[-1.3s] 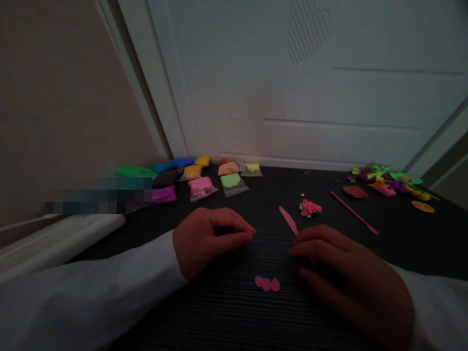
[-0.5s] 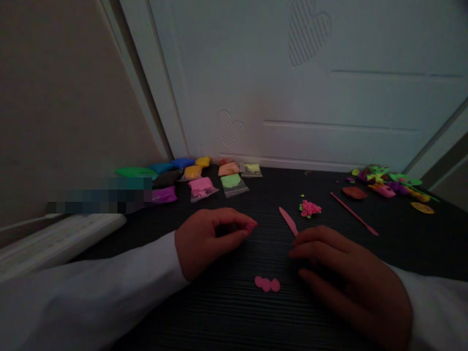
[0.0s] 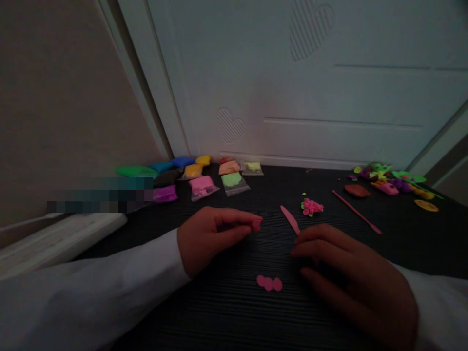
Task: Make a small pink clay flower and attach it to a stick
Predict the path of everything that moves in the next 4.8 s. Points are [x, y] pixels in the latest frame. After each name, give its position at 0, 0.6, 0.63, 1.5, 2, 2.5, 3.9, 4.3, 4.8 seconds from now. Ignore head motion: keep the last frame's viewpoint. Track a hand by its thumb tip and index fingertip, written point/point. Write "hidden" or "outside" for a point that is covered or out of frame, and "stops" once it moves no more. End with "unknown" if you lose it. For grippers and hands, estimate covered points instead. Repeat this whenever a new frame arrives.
small pink clay petal: [257, 223] [254, 221] [254, 222] [254, 223] [254, 223] [251, 221] [259, 232] [259, 238] [260, 239]
left hand: [250, 231]/[263, 225] [254, 224]/[260, 219] [254, 224]/[260, 219] [255, 230]/[261, 222] [255, 226]/[260, 222] [254, 223]/[255, 218] [261, 236]/[263, 228] [262, 242]/[265, 234] [262, 247]/[264, 236]
right hand: [313, 271]/[295, 261] [314, 272]/[295, 261] [313, 272]/[295, 262] [313, 271]/[295, 261] [313, 271]/[295, 263] [313, 272]/[295, 263] [297, 245]/[287, 236] [267, 239]/[259, 224] [269, 243]/[263, 238]

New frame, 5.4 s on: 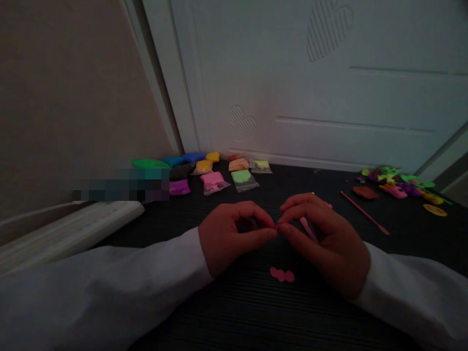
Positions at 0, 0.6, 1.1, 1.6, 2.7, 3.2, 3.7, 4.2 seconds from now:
small pink clay petal: [277, 228] [277, 229] [278, 228] [280, 229] [279, 232] [279, 228] [276, 228] [278, 242]
left hand: [279, 234]/[274, 232] [279, 237]/[276, 231] [275, 234]/[276, 232] [275, 233]/[277, 232] [277, 235]/[276, 233] [276, 231]/[274, 231] [279, 232]/[272, 232] [278, 245]/[276, 245]
right hand: [286, 229]/[283, 227] [287, 230]/[282, 228] [285, 231]/[282, 230] [290, 234]/[284, 227] [288, 235]/[283, 234] [287, 234]/[284, 234] [294, 248]/[287, 242] [297, 250]/[285, 247]

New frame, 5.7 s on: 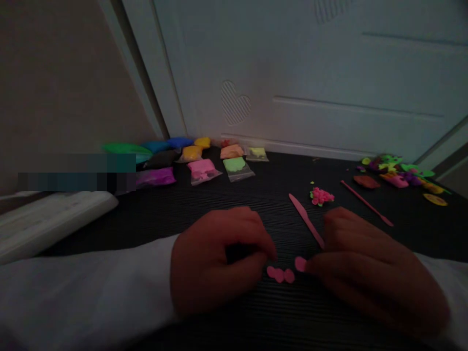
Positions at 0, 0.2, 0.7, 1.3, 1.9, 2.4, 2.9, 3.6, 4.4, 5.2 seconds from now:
small pink clay petal: [301, 264] [304, 273] [299, 274] stops
left hand: [265, 256]/[276, 265] [265, 272]/[287, 281] [279, 275]/[277, 281] [279, 283]/[288, 282] [279, 277]/[281, 282] [275, 281]/[283, 285] [273, 281]/[285, 288] [268, 282]/[280, 291] [268, 283]/[272, 290] [271, 278]/[281, 289]
right hand: [321, 273]/[305, 271] [327, 278]/[316, 283] [314, 272]/[306, 284] [312, 278]/[306, 284] [314, 277]/[309, 285] [318, 273]/[309, 280] [317, 272]/[308, 279] [316, 274]/[308, 281] [319, 280]/[305, 282] [316, 284]/[301, 288]

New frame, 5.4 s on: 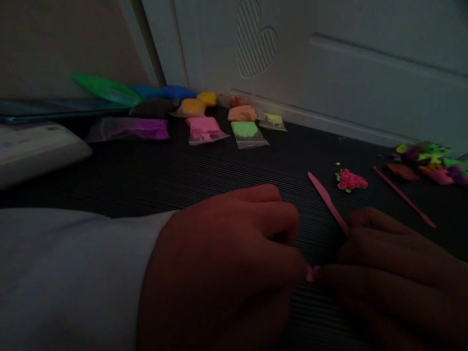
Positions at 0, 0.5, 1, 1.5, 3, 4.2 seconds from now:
small pink clay petal: [318, 273] [318, 270] hidden hidden [321, 266] [325, 264]
strip of overlapping pink clay discs: [309, 274] [309, 274] [309, 274] [309, 274] [297, 254] [301, 256]
left hand: [286, 272]/[276, 293] [271, 262]/[274, 282] [267, 267]/[277, 288] [271, 265]/[293, 284] [271, 246]/[291, 251] [261, 244]/[297, 260]
right hand: [345, 292]/[322, 288] [350, 280]/[327, 278] [348, 285]/[315, 273] [353, 281]/[317, 269] [341, 287]/[325, 289] [356, 278]/[325, 278]

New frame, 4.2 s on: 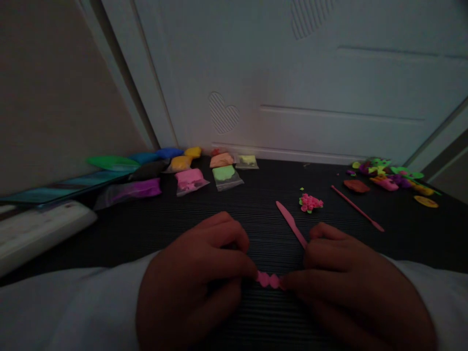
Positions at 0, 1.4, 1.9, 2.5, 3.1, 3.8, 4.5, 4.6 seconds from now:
left hand: [229, 275]/[259, 284] [240, 281]/[265, 290] [260, 281]/[264, 286] [264, 280]/[267, 285] [254, 278]/[265, 278] [236, 282]/[261, 293] stops
right hand: [306, 290]/[288, 297] [306, 295]/[282, 295] [302, 296]/[272, 289] [302, 301]/[271, 290] [304, 302]/[272, 290] [297, 315]/[267, 290] [299, 307]/[271, 283] [300, 305]/[271, 281]

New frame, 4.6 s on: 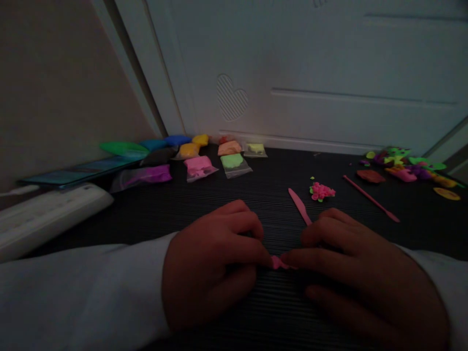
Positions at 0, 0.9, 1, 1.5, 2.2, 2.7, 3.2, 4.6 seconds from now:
left hand: [248, 261]/[276, 272] [252, 265]/[284, 271] [252, 265]/[284, 271] [255, 269]/[285, 272] [257, 272]/[284, 271] [250, 270]/[265, 277] [243, 269]/[268, 277] [248, 273]/[284, 263]
right hand: [311, 286]/[283, 263] [311, 287]/[284, 267] [312, 284]/[287, 267] [315, 279]/[295, 273] [314, 279]/[292, 271] [314, 278]/[287, 268] [313, 281]/[286, 267] [317, 274]/[309, 280]

